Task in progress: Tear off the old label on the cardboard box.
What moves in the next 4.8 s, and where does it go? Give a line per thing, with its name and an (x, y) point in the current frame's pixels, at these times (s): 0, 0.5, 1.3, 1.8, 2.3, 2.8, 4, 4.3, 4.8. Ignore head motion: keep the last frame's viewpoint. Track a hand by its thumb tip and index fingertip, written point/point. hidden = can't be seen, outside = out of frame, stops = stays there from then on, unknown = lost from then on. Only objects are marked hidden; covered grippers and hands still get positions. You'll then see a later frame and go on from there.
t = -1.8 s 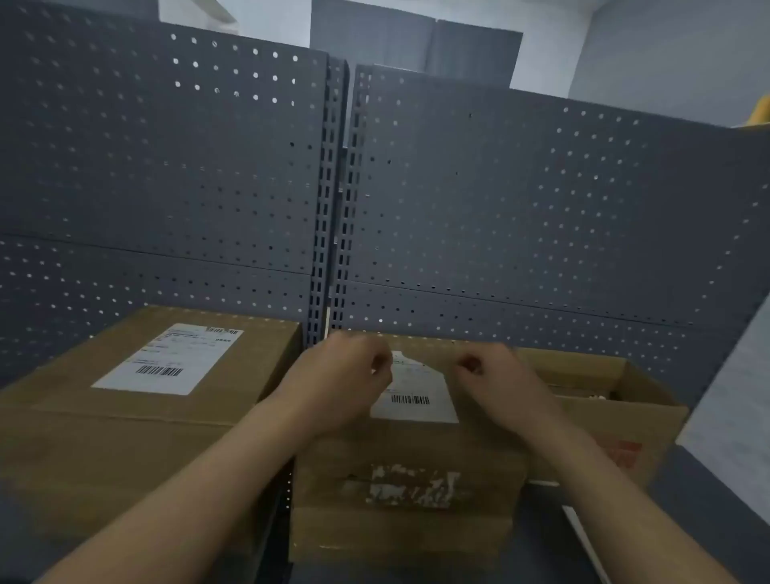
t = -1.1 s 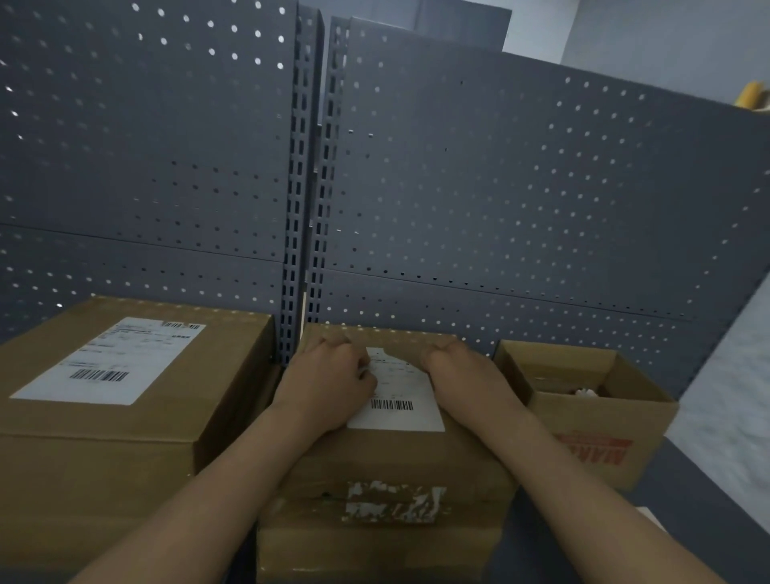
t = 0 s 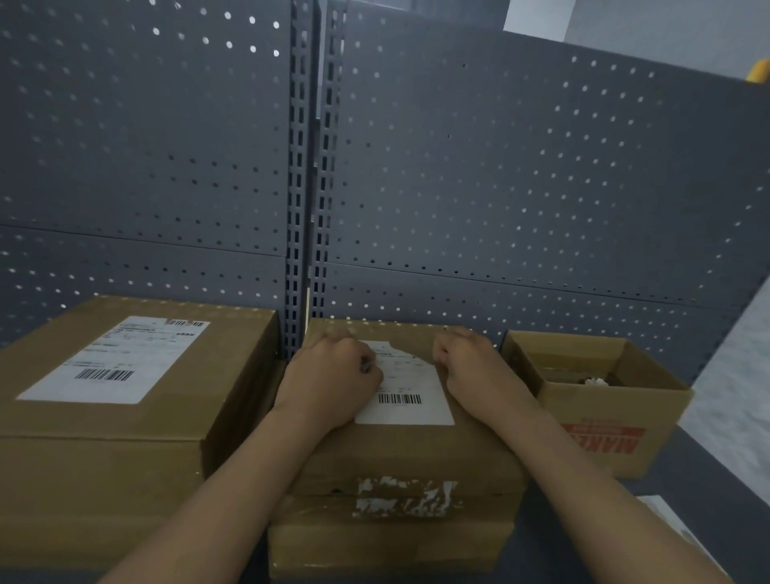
torn white label scraps: hidden hidden hidden hidden hidden hidden (434, 384) (438, 387) (460, 386)
right hand: (447, 360)/(444, 370) (443, 359)/(427, 354) (442, 357)/(427, 355) (428, 358)/(426, 362) (430, 364)/(432, 368) (427, 359)/(427, 368) (425, 357)/(421, 367) (436, 353)/(427, 362) (444, 339)/(438, 342)

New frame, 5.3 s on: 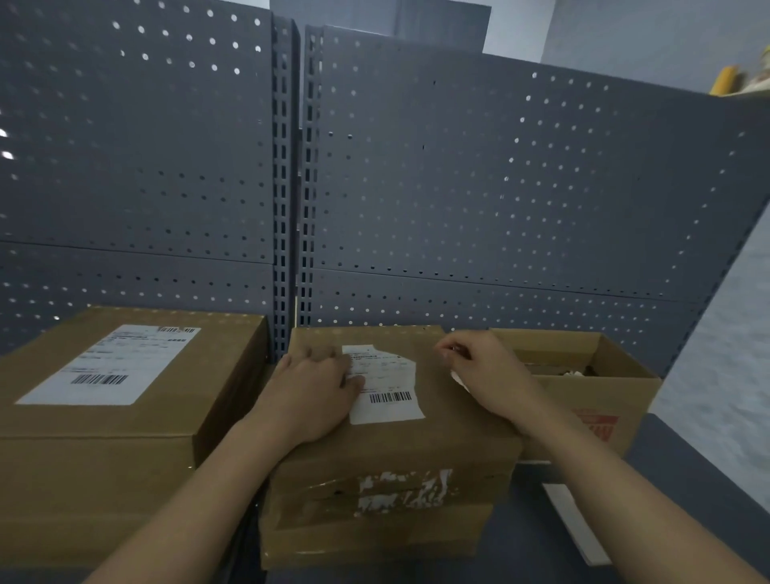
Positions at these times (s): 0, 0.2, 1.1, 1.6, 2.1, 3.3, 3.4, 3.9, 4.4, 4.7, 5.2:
left hand: (362, 374)/(355, 366) (360, 372)/(355, 359) (364, 374)/(352, 354) stops
right hand: (442, 347)/(429, 345) (425, 354)/(421, 366) (424, 356)/(416, 357) (430, 360)/(417, 360) (426, 356)/(416, 357) (431, 356)/(418, 363) (430, 357)/(417, 363) (419, 352)/(409, 358) (410, 355)/(412, 363) (410, 356)/(412, 365) (413, 341)/(410, 340)

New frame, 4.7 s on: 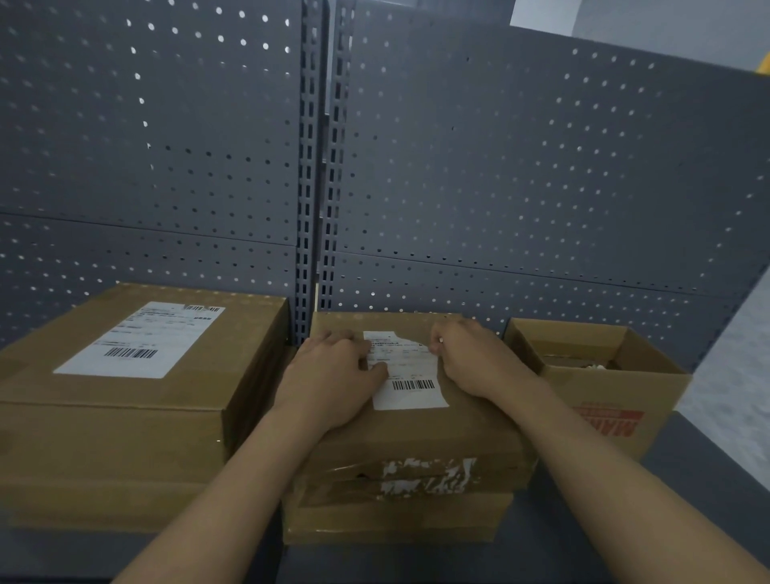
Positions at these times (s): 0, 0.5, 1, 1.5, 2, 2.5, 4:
torn white label scraps: hidden hidden hidden hidden (453, 363) (434, 388) (455, 333)
right hand: (432, 342)/(434, 351) (437, 327)/(433, 326) (422, 336)/(421, 345) (419, 323)/(409, 337) (427, 373)/(427, 379) (430, 360)/(440, 384) (445, 331)/(434, 343)

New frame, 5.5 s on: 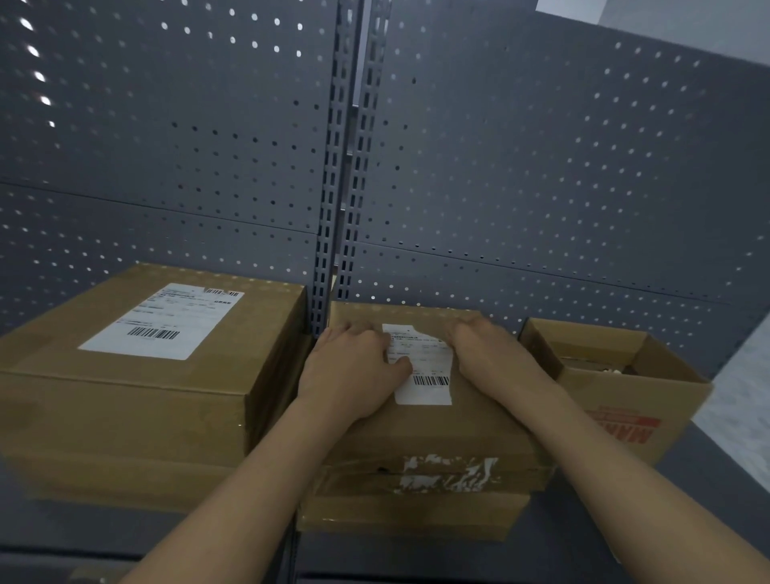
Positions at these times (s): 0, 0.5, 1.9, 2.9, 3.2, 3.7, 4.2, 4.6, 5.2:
torn white label scraps: hidden hidden hidden (480, 327) (479, 324) (461, 325) (451, 336) (467, 330) (458, 337)
right hand: (462, 333)/(451, 336) (463, 334)/(453, 341) (459, 339)/(463, 357) (461, 332)/(464, 335) (459, 330)/(455, 329) (450, 327)/(459, 345) (453, 330)/(449, 342) (465, 326)/(449, 338) (462, 337)/(451, 345)

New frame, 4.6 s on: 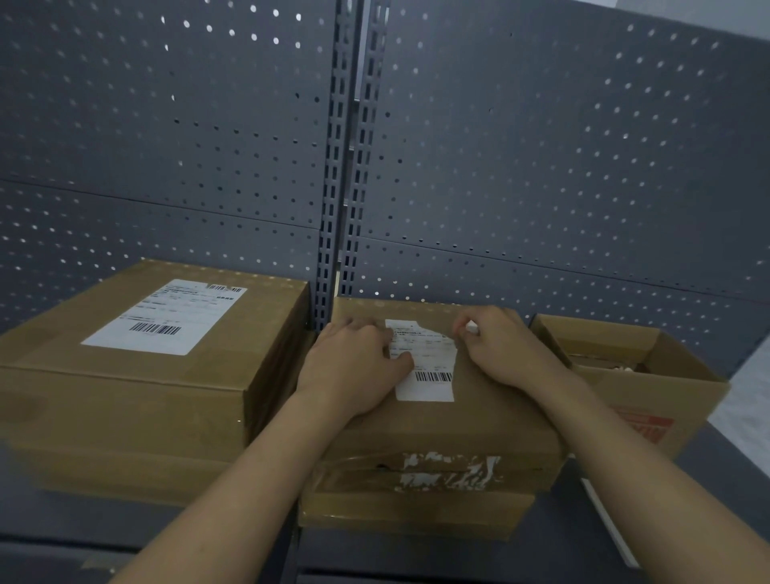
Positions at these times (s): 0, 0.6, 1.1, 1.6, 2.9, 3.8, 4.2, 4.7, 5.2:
torn white label scraps: (472, 326) (462, 333) hidden hidden (475, 326) (488, 321) (473, 327) hidden hidden
right hand: (469, 322)/(453, 334) (466, 333)/(454, 342) (462, 331)/(453, 342) (469, 333)/(457, 345) (449, 328)/(448, 334) (464, 319)/(463, 335) (454, 330)/(448, 340) stops

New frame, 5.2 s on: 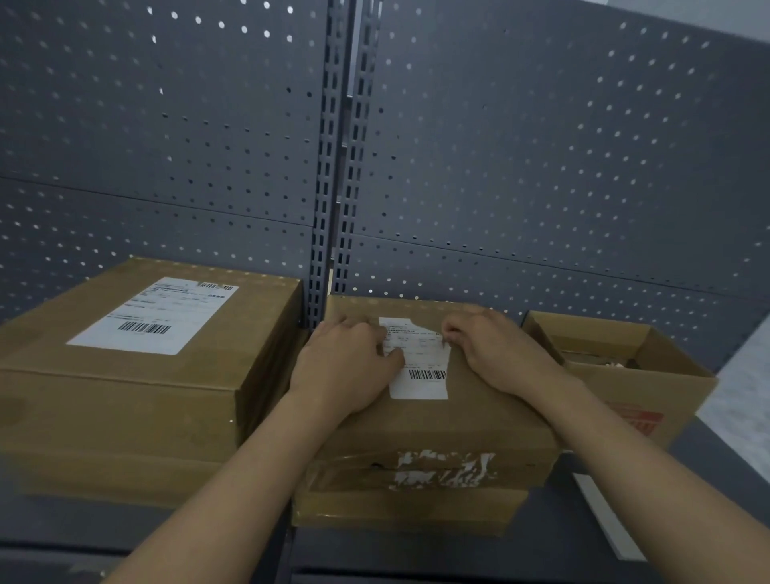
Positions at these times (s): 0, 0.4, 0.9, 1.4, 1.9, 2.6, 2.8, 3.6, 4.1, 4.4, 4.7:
torn white label scraps: hidden hidden hidden hidden hidden hidden hidden (494, 329) (490, 336) (491, 374) (480, 383)
left hand: (401, 344)/(386, 327) (401, 345)/(387, 326) (402, 345)/(388, 324) (401, 344)/(387, 329) (401, 344)/(387, 327) (400, 343)/(387, 324) (400, 344)/(386, 325) (399, 343)/(385, 328) (398, 344)/(384, 337) (399, 344)/(380, 341) (397, 343)/(378, 347)
right hand: (446, 331)/(444, 344) (446, 336)/(445, 347) (446, 333)/(450, 346) (450, 328)/(447, 343) (448, 334)/(450, 349) (446, 335)/(446, 345) (448, 333)/(451, 344) (470, 315)/(476, 336) (466, 337)/(474, 346) (460, 385)/(453, 388) (452, 389)/(437, 394)

